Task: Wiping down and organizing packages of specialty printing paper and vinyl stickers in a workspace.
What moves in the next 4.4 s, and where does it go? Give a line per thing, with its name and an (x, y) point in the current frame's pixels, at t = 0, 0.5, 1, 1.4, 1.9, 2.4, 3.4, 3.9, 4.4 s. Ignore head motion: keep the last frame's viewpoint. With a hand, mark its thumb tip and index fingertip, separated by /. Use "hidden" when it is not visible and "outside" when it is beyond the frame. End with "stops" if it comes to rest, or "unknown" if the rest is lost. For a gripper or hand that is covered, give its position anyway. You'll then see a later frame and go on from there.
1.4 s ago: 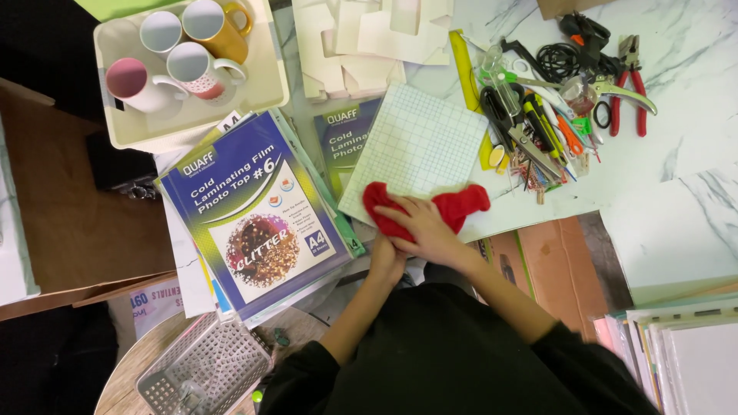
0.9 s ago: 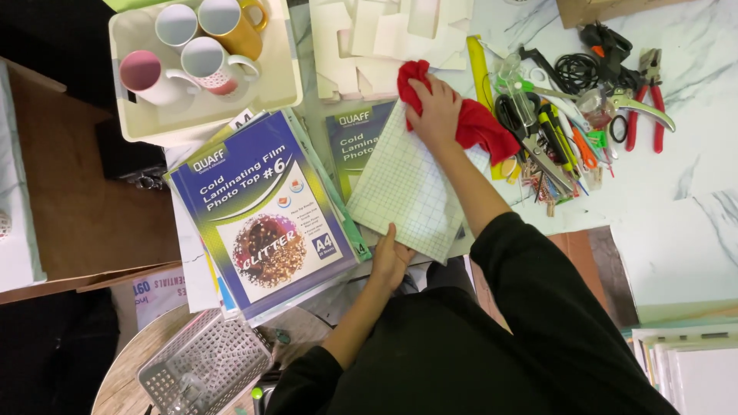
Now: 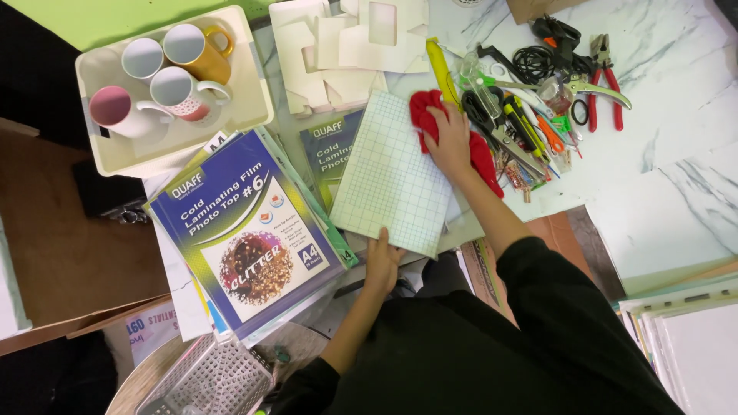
red cloth: (454, 138) (449, 110) (374, 179) (355, 162) (363, 201) (323, 136) (378, 109) (418, 224) (435, 228)
blue laminating film pack with grid back: (394, 174) (371, 148) (233, 204) (236, 227) stops
left hand: (383, 229)/(387, 217) (358, 230)/(356, 223) (243, 287)/(251, 251) (317, 284)/(309, 262) (401, 282)/(386, 253) (408, 287)/(383, 259) (402, 281)/(377, 258) (406, 265)/(390, 244) (413, 253)/(411, 230)
right hand: (423, 133)/(429, 107) (437, 100)/(446, 76) (354, 185)/(348, 159) (365, 161)/(367, 133) (358, 235)/(358, 218) (318, 140)/(313, 131) (377, 125)/(369, 110) (420, 249)/(413, 229) (443, 249)/(438, 227)

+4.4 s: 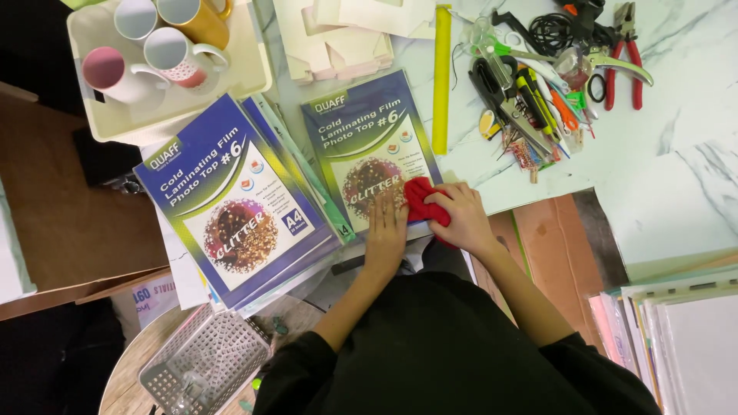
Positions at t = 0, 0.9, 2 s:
red cloth: (426, 202) (498, 167) (380, 175)
blue laminating film pack with grid back: (372, 150) (366, 128) (386, 140)
left hand: (404, 228)/(402, 203) (364, 182)/(359, 165) (374, 198)/(389, 184)
right hand: (433, 224)/(429, 201) (495, 184)/(514, 162) (388, 191)/(374, 171)

